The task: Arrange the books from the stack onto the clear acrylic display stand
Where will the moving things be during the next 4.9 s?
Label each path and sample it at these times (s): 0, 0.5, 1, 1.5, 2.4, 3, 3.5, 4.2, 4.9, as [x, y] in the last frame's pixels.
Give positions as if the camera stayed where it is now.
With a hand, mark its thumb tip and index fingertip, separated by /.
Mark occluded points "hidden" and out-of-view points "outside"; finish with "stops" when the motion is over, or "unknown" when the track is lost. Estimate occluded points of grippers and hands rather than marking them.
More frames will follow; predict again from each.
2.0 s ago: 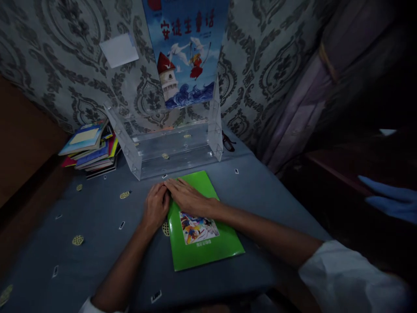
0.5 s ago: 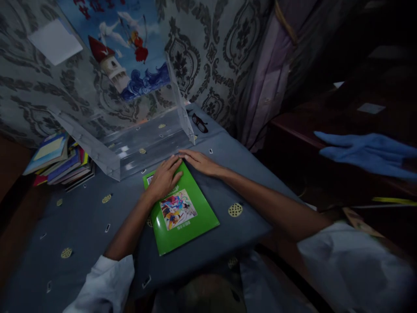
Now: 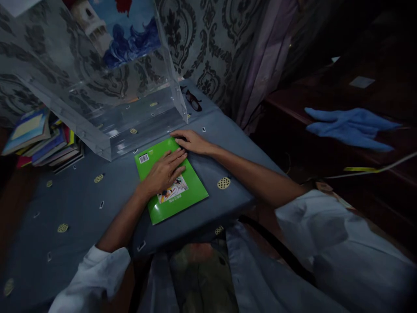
left hand: [184, 168]/[189, 155] [200, 208]/[214, 193] [186, 196]/[193, 177] [135, 151]/[147, 143] [138, 155]/[150, 148] [124, 151]/[143, 147] [123, 150]/[142, 147] [156, 154]/[155, 144] [199, 174]/[201, 159]
right hand: [176, 140]/[168, 135] [177, 144]/[168, 137] [176, 145]/[168, 140] [169, 150]/[163, 147] [151, 230]/[137, 225] [146, 218]/[133, 213] [144, 179]/[139, 171] [182, 143]/[175, 138] [185, 134]/[177, 134]

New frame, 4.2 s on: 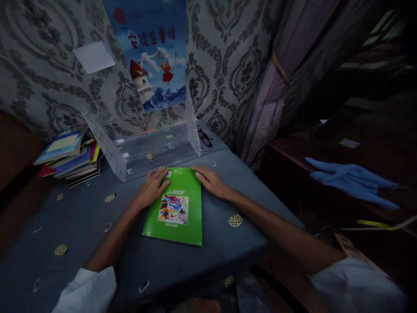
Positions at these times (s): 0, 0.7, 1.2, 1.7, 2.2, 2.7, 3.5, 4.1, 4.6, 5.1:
left hand: [168, 180]/[168, 170] [210, 207]/[212, 192] [206, 266]/[210, 220] [194, 248]/[192, 214] [207, 237]/[201, 209] [172, 191]/[173, 176] [171, 190]/[169, 175] [168, 193]/[166, 182] [165, 188]/[164, 177] [164, 189]/[164, 177]
right hand: [196, 174]/[188, 168] [199, 167]/[190, 165] [193, 180]/[187, 173] [193, 181]/[187, 173] [195, 184]/[187, 175] [196, 179]/[188, 170] [193, 181]/[187, 173] [189, 184]/[182, 176] stops

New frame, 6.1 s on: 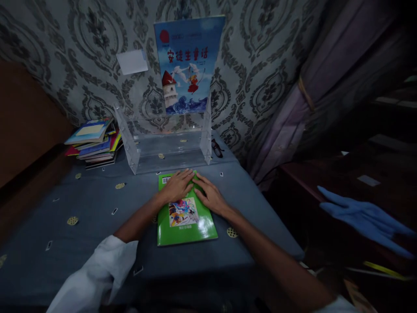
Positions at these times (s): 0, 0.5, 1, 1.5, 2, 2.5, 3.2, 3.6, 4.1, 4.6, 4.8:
left hand: [191, 185]/[195, 175] [196, 183]/[198, 173] [171, 190]/[171, 178] [169, 190]/[170, 178] [167, 189]/[169, 179] [167, 189]/[169, 179] [171, 203]/[170, 186] [183, 272]/[183, 227] [220, 293]/[222, 244] [179, 268]/[181, 229] [170, 233]/[174, 209]
right hand: [194, 190]/[189, 179] [198, 189]/[191, 179] [198, 192]/[192, 183] [198, 193]/[192, 183] [198, 192]/[193, 183] [197, 192]/[192, 184] [197, 195]/[191, 184] [197, 195]/[192, 183] [197, 195]/[192, 183] [190, 221]/[177, 208] [178, 217]/[164, 207]

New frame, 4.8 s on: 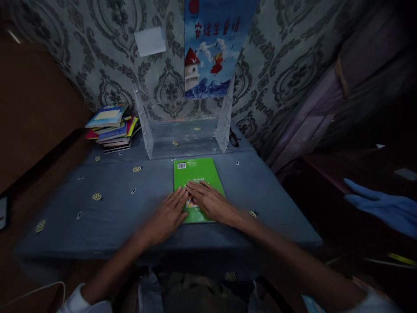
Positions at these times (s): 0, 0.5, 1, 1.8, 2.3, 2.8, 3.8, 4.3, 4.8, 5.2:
left hand: [187, 213]/[192, 191] [182, 179]/[179, 166] [181, 175]/[179, 164] [182, 188]/[181, 173] [204, 186]/[204, 171] [221, 185]/[221, 171] [218, 179]/[220, 166] [234, 233]/[240, 206] [213, 228]/[214, 200] [210, 232]/[204, 197]
right hand: [195, 199]/[181, 189] [184, 174]/[179, 165] [208, 168]/[203, 159] [217, 184]/[208, 176] [225, 182]/[218, 169] [225, 234]/[219, 196] [224, 222]/[224, 188] [222, 219]/[229, 186] [219, 225]/[214, 194] [197, 172]/[195, 161]

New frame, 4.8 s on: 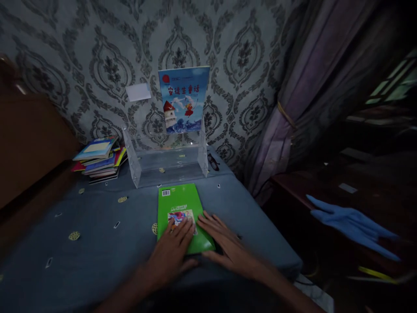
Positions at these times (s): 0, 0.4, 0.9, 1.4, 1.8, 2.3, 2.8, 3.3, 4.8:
green Journey to the West book: [182, 217] [182, 217] [182, 235] [189, 260] [181, 199] [186, 209] stops
left hand: [198, 260]/[197, 227] [195, 265]/[187, 225] [191, 289]/[188, 249] [159, 289]/[166, 255] [160, 185]/[148, 165] [167, 192]/[164, 185] [164, 200]/[166, 193] [167, 197]/[169, 190] [195, 192]/[200, 187]
right hand: [203, 255]/[196, 221] [181, 198]/[180, 187] [184, 213]/[181, 198] [211, 230]/[194, 225] [202, 222]/[196, 218] [207, 217]/[207, 218] [205, 220]/[205, 216] [198, 205]/[194, 196] [208, 246]/[205, 211]

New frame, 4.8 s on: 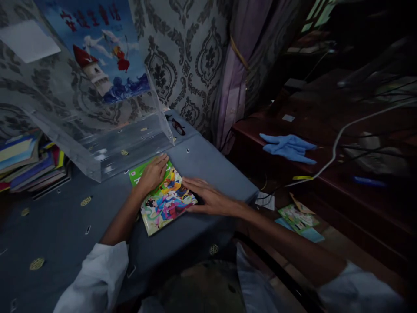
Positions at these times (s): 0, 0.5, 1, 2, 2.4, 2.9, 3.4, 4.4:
left hand: [165, 166]/[170, 158] [181, 200]/[189, 188] [187, 210]/[196, 198] [156, 232]/[167, 214] [152, 233]/[164, 216] [150, 230]/[137, 212] [156, 229]/[151, 209] [155, 185]/[148, 172]
right hand: [187, 211]/[178, 182] [189, 211]/[185, 176] [189, 206]/[182, 182] [136, 192]/[128, 189] [134, 187]/[126, 184] [153, 241]/[136, 242] [181, 227]/[163, 215] [162, 171]/[155, 164]

